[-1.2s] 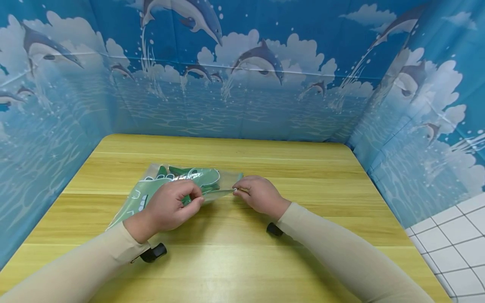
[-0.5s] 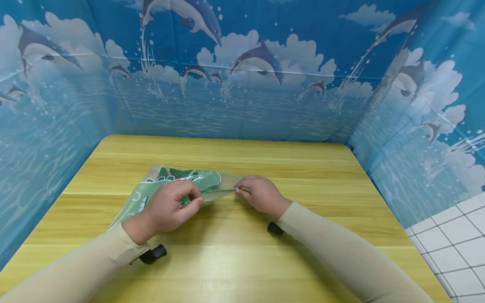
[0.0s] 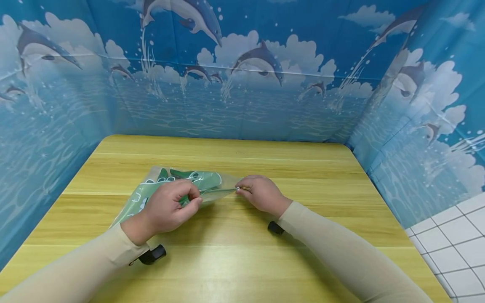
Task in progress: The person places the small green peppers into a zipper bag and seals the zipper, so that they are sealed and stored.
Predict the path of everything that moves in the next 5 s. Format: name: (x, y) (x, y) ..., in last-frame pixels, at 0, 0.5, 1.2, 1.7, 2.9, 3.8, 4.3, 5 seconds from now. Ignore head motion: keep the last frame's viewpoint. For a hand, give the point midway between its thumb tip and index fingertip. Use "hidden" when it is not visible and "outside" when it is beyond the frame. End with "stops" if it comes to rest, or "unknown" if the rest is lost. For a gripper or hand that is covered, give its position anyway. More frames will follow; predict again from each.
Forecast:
right hand: (243, 191) (244, 190) (246, 188) (247, 187) (249, 186) stops

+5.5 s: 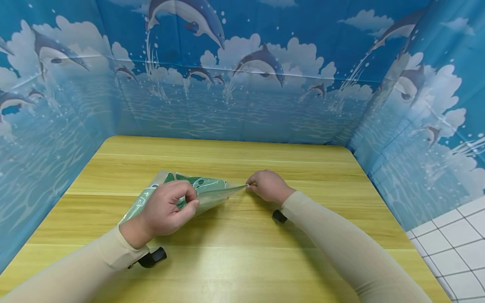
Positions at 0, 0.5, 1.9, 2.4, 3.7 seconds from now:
right hand: (253, 189) (253, 187) (255, 183) (260, 177) (277, 171)

